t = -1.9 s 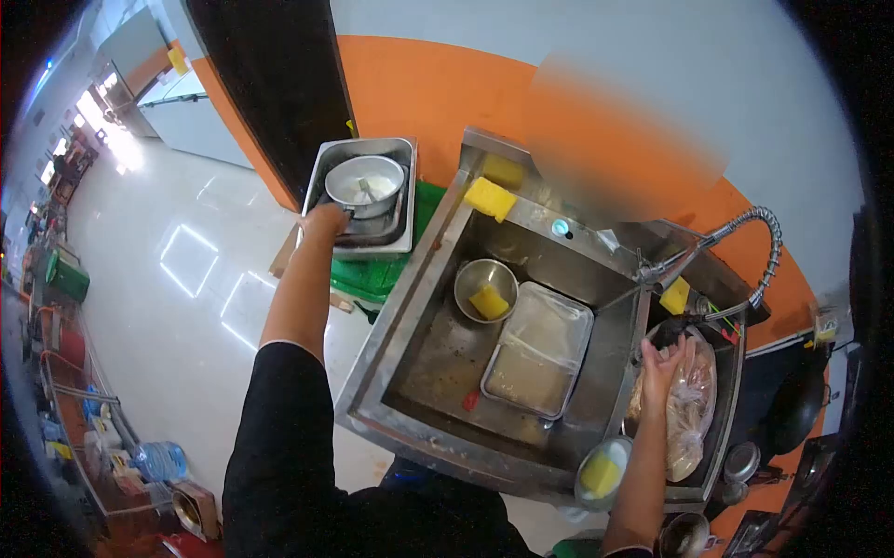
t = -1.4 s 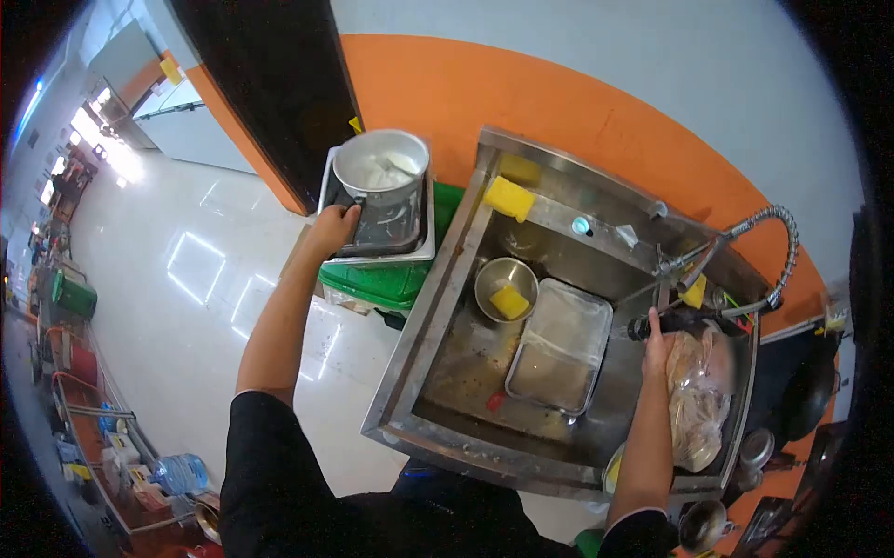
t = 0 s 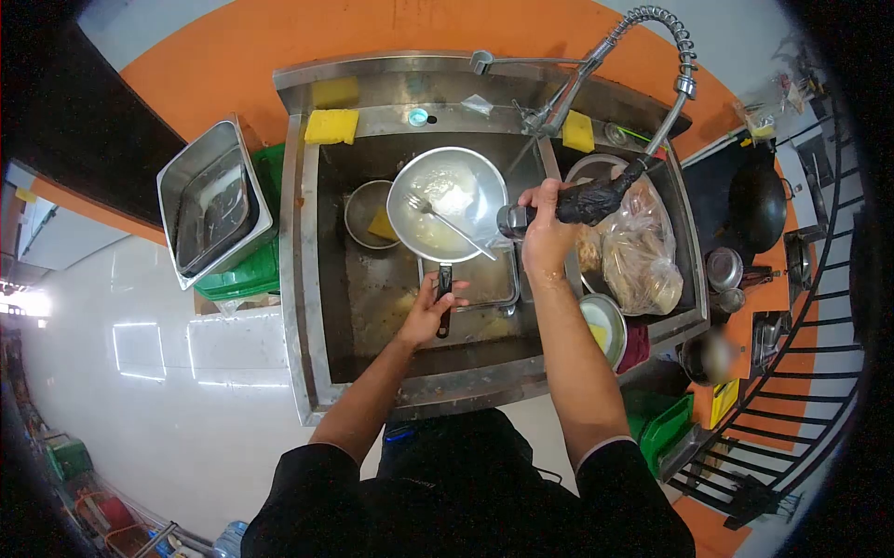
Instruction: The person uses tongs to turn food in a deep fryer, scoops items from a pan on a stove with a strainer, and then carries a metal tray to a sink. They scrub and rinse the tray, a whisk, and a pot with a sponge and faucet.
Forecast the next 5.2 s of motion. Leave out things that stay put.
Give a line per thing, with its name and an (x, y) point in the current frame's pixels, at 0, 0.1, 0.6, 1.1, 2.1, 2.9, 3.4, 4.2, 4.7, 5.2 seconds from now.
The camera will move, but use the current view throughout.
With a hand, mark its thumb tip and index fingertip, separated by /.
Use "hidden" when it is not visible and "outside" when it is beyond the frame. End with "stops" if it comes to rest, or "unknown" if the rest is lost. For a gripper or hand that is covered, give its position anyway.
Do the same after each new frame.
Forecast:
aluminium saucepan with black handle: (447, 205) (446, 206) (403, 201) (414, 228) (436, 243) (454, 236) (457, 257) (472, 257) (470, 244) (475, 241)
metal fork: (447, 225) (447, 227) (410, 237) (391, 241) (477, 313) stops
black-wrapped faucet spray head: (562, 209) (558, 210) (548, 218) (534, 220) (542, 211) (544, 186) (542, 202) stops
left hand: (450, 289)/(450, 278) (448, 284)/(447, 273) (447, 257)/(440, 268) (409, 281)/(388, 268) (426, 280)/(431, 286) (431, 267)/(422, 249) (429, 267)/(419, 245) (441, 240)/(441, 234) (438, 249)/(443, 241) (432, 231)/(426, 215)
right hand: (549, 179)/(548, 189) (549, 182)/(547, 192) (547, 189)/(543, 198) (529, 187)/(526, 198) (528, 180)/(529, 191) (533, 168)/(534, 164) (538, 170)/(535, 187) (537, 170)/(532, 190) (529, 171)/(522, 199) (548, 170)/(539, 194)

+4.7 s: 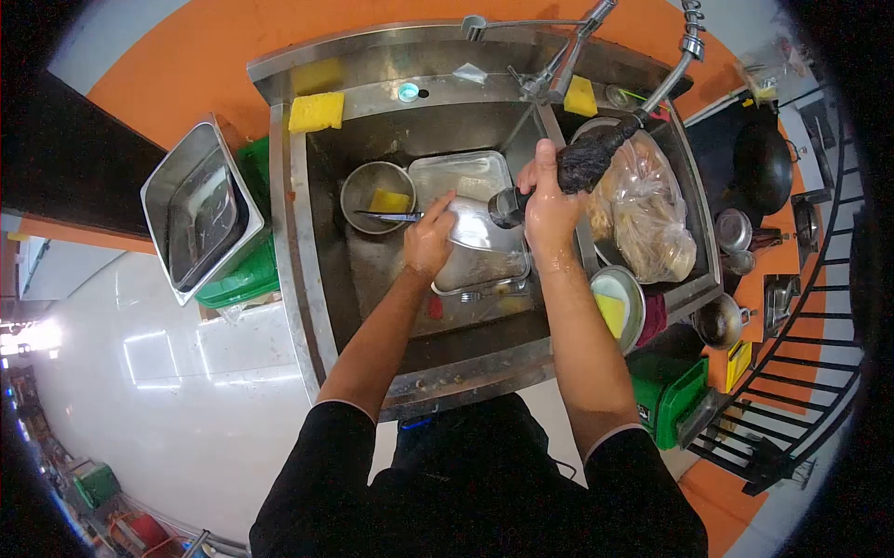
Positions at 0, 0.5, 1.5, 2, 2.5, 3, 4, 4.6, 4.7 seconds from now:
aluminium saucepan with black handle: (479, 225) (484, 220) (490, 345) (489, 340) (491, 342) (490, 340) (511, 303) (480, 211) (463, 199)
black-wrapped faucet spray head: (553, 181) (561, 186) (586, 252) (618, 254) (621, 259) (611, 259) (609, 250) (608, 170) (602, 160)
left hand: (445, 232)/(449, 223) (437, 213)/(428, 197) (438, 352)/(424, 310) (481, 364)/(472, 347) (485, 353)/(480, 339) (500, 360)/(497, 338) (507, 316)/(504, 303) (444, 206)/(459, 200) (423, 209)/(436, 195)
right hand: (542, 143)/(537, 174) (564, 142)/(555, 169) (565, 201)/(568, 216) (581, 217)/(580, 222) (586, 218)/(584, 221) (579, 217)/(578, 222) (580, 214)/(567, 194) (559, 191)/(578, 181) (539, 220)/(576, 203)

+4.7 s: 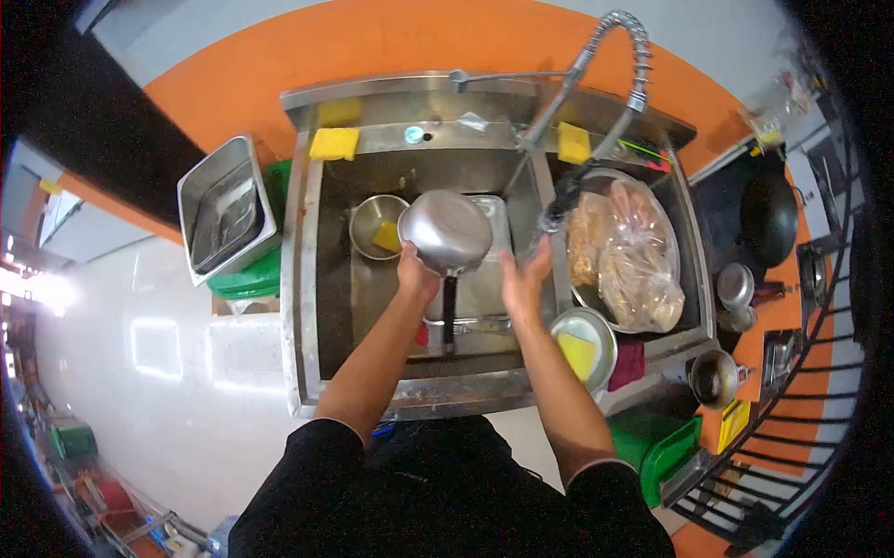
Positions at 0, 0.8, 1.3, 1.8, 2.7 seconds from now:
aluminium saucepan with black handle: (446, 233) (458, 209) (470, 224) (470, 224) hidden
left hand: (407, 237)/(422, 227) (337, 342)/(337, 337) (321, 441)/(324, 438) (342, 488)/(349, 485) (335, 541)/(342, 539)
right hand: (502, 255)/(543, 243) (453, 269)/(445, 272) (507, 264)/(502, 263) (498, 158)/(491, 157) (187, 391)/(197, 391)

